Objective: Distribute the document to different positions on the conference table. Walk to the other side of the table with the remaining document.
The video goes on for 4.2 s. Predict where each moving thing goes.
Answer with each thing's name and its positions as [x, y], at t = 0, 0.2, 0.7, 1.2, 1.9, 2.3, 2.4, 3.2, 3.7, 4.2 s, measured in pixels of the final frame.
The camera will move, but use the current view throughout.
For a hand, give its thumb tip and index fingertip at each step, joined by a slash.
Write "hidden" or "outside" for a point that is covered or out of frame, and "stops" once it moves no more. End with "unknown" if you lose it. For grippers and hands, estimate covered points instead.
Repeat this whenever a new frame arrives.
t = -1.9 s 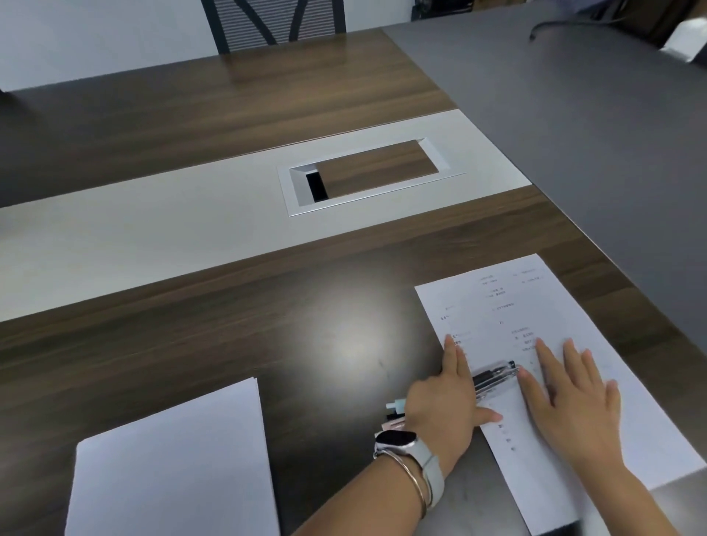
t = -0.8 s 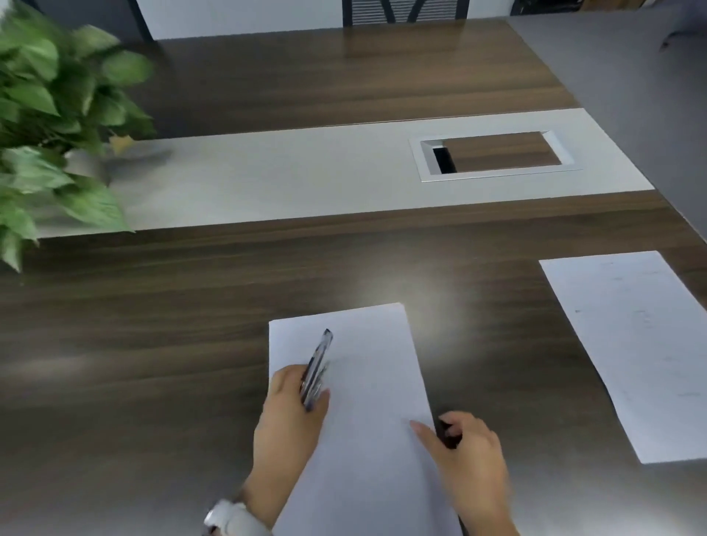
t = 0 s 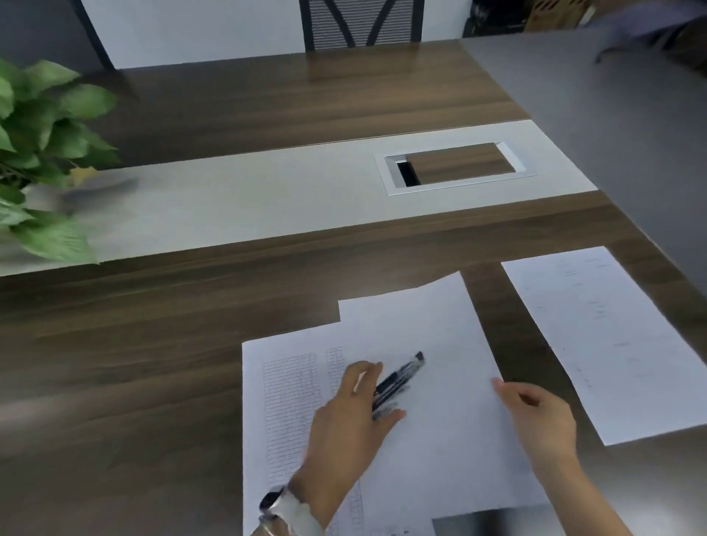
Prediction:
bunch of pens: [387, 390] [461, 388] [481, 379] [485, 379] [399, 394] [337, 419] [317, 422] [216, 457] [221, 462] outside
stack of paper sheets: [315, 442] [315, 442] [315, 442] [315, 442] [315, 442] [315, 442] [315, 442] [320, 445] [316, 457] outside
blank white sheet: [431, 400] [464, 381] [489, 366] stops
pen with light teal end: hidden hidden hidden hidden [410, 404] [432, 364] [431, 353] [428, 367] stops
sheet with printed tables: [315, 442] [315, 442] [315, 442] [315, 442] [315, 442] [315, 442] [315, 442] [322, 444] [319, 455] [267, 529]
pen with pink end: hidden hidden hidden hidden [427, 456] [364, 450] [340, 461] hidden hidden hidden
left hand: [405, 400]/[382, 351] [477, 409]/[456, 348] [505, 401]/[478, 340] [509, 402]/[481, 340] [411, 349]/[417, 351] [327, 369]/[344, 374] [317, 374]/[328, 382] [229, 433]/[237, 457] [236, 444]/[241, 463] [152, 534]/outside
right hand: [494, 380]/[491, 392] [525, 363]/[523, 373] [582, 352]/[596, 332] [581, 349]/[601, 331] [415, 407]/[411, 393] [435, 379]/[430, 373] [440, 369]/[437, 363] [387, 431]/[408, 409] [380, 431]/[379, 433] [349, 482]/[335, 485]

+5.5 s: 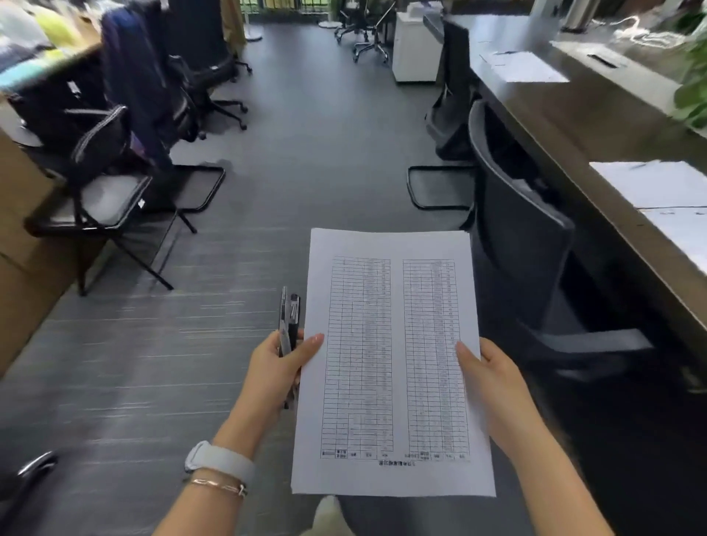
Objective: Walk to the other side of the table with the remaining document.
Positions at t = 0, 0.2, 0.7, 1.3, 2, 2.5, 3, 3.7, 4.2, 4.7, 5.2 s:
bunch of pens: [289, 337] [252, 280] [280, 131] [301, 58] [340, 16] [355, 2] outside outside outside outside outside
stack of paper sheets: [393, 362] [340, 284] [332, 125] [334, 50] [365, 10] outside outside outside outside outside outside
sheet with printed tables: [393, 362] [340, 284] [332, 125] [334, 50] [365, 10] outside outside outside outside outside outside
left hand: [322, 339]/[318, 343] [279, 277]/[278, 287] [294, 129]/[293, 138] [310, 54]/[310, 63] [347, 16]/[346, 19] [361, 2]/[360, 5] outside outside outside outside outside
right hand: [455, 341]/[444, 338] [392, 269]/[385, 268] [365, 125]/[360, 127] [357, 52]/[354, 55] [381, 13]/[379, 15] [389, 0]/[387, 2] outside outside outside outside outside

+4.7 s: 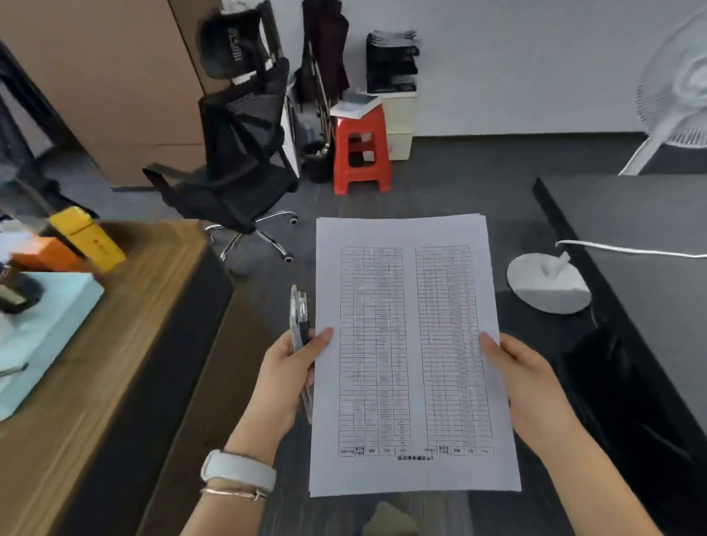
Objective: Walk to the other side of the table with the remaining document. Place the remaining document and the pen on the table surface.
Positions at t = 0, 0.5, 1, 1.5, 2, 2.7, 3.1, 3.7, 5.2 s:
bunch of pens: [300, 340] [362, 142] [424, 80] [498, 42] [600, 26] outside outside outside outside
stack of paper sheets: [409, 354] [416, 153] [463, 89] [529, 52] [622, 43] outside outside outside outside
sheet with printed tables: [409, 354] [413, 130] [462, 67] [531, 28] [627, 9] outside outside outside outside
left hand: [329, 333]/[333, 334] [379, 144]/[376, 145] [438, 79]/[435, 84] [507, 46]/[505, 46] [610, 25]/[607, 33] outside outside outside outside
right hand: [477, 336]/[460, 337] [453, 148]/[445, 154] [492, 84]/[484, 90] [555, 46]/[548, 51] [648, 35]/[641, 39] outside outside outside outside

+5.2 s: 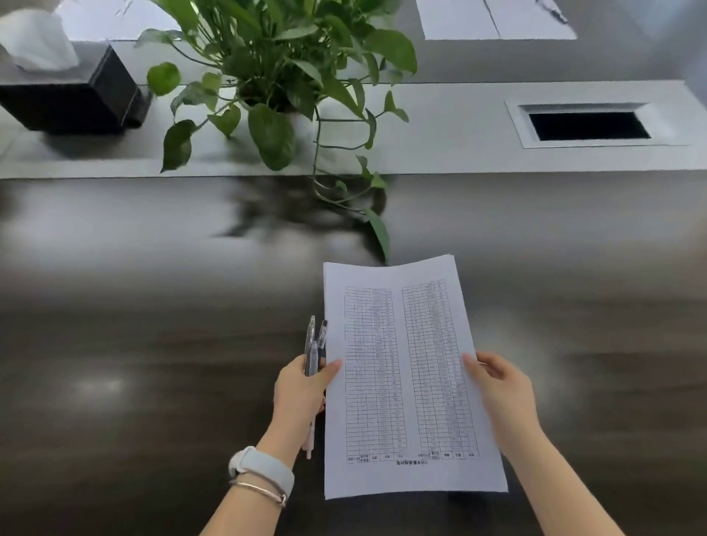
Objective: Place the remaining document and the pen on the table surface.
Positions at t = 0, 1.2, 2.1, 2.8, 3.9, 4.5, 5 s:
bunch of pens: [314, 367] [437, 361] [646, 333] [645, 329] [312, 356] [517, 362] [553, 362]
stack of paper sheets: [404, 376] [394, 341] stops
sheet with printed tables: [404, 376] [482, 369] [668, 346] [687, 345] stops
blank white sheet: hidden [392, 305] [392, 305] [392, 305] [386, 382] [525, 351] [554, 339]
left hand: [338, 359]/[333, 365] [465, 372]/[443, 316] [671, 347]/[643, 287] [673, 338]/[644, 288] [322, 364]/[320, 343] [545, 378]/[525, 314] [579, 384]/[560, 317]
right hand: [465, 355]/[460, 354] [572, 351]/[565, 356] [704, 341]/outside [702, 337]/outside [449, 382]/[457, 394] [598, 346]/[595, 356] [675, 342]/[691, 332]

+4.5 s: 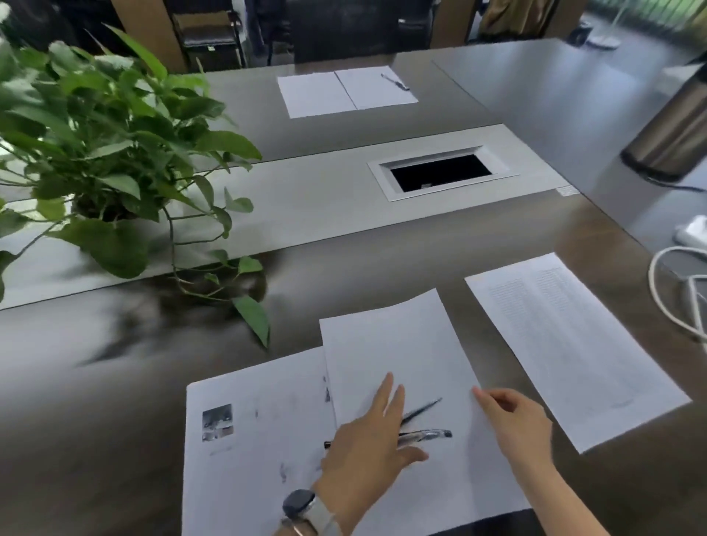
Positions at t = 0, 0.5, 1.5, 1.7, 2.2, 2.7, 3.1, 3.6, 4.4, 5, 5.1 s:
bunch of pens: [403, 431] [447, 411] [464, 411] [445, 386] [356, 422] [260, 444] [219, 467] [162, 525] outside hidden hidden
stack of paper sheets: [271, 459] [271, 459] [271, 459] [271, 459] [271, 459] [271, 459] [271, 459] [271, 515] outside hidden hidden
blank white sheet: [414, 411] [446, 384] [458, 383] [459, 385] [459, 385] [459, 385] [459, 385] [459, 385] [459, 385] hidden hidden
pen with pink end: hidden hidden hidden [447, 419] [370, 451] [408, 386] [405, 395] [414, 401] [414, 401] hidden hidden
sheet with small photo: [271, 459] [271, 459] [271, 459] [271, 459] [271, 459] [271, 459] [271, 459] [271, 515] outside hidden hidden
left hand: [430, 442]/[403, 373] [473, 428]/[446, 360] [504, 424]/[460, 359] [467, 365]/[463, 364] [368, 385]/[380, 413] [270, 419]/[282, 431] [237, 440]/[247, 452] [176, 495]/[192, 484] outside unknown
right hand: [475, 386]/[476, 398] [542, 359]/[556, 342] [547, 353]/[570, 331] [492, 378]/[484, 365] [368, 472]/[372, 459] [419, 397]/[417, 396] [406, 430]/[413, 406] [331, 475]/[340, 478] outside unknown

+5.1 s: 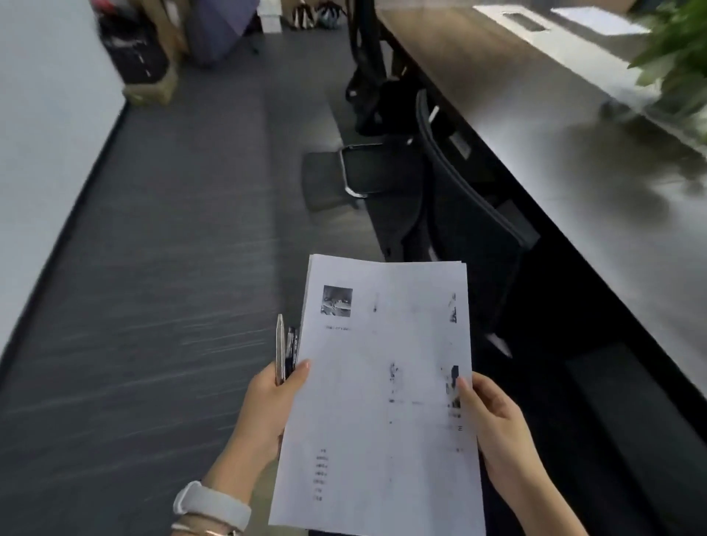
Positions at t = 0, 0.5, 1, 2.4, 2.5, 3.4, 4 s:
bunch of pens: [284, 360] [181, 196] [280, 83] [513, 85] [522, 90] [544, 93] [604, 166]
stack of paper sheets: [382, 396] [251, 213] [323, 100] [528, 104] [538, 109] [559, 117] [559, 117]
sheet with small photo: [382, 396] [252, 214] [323, 101] [528, 106] [538, 111] [551, 140] [629, 184]
left hand: [309, 364]/[316, 363] [200, 194]/[203, 195] [292, 84]/[294, 86] [518, 89]/[518, 91] [527, 94]/[528, 96] [545, 93]/[540, 94] [604, 169]/[636, 171]
right hand: [459, 378]/[443, 378] [302, 201]/[302, 209] [359, 96]/[356, 103] [557, 113]/[556, 120] [567, 122]/[565, 127] [583, 144]/[583, 151] [686, 199]/[688, 211]

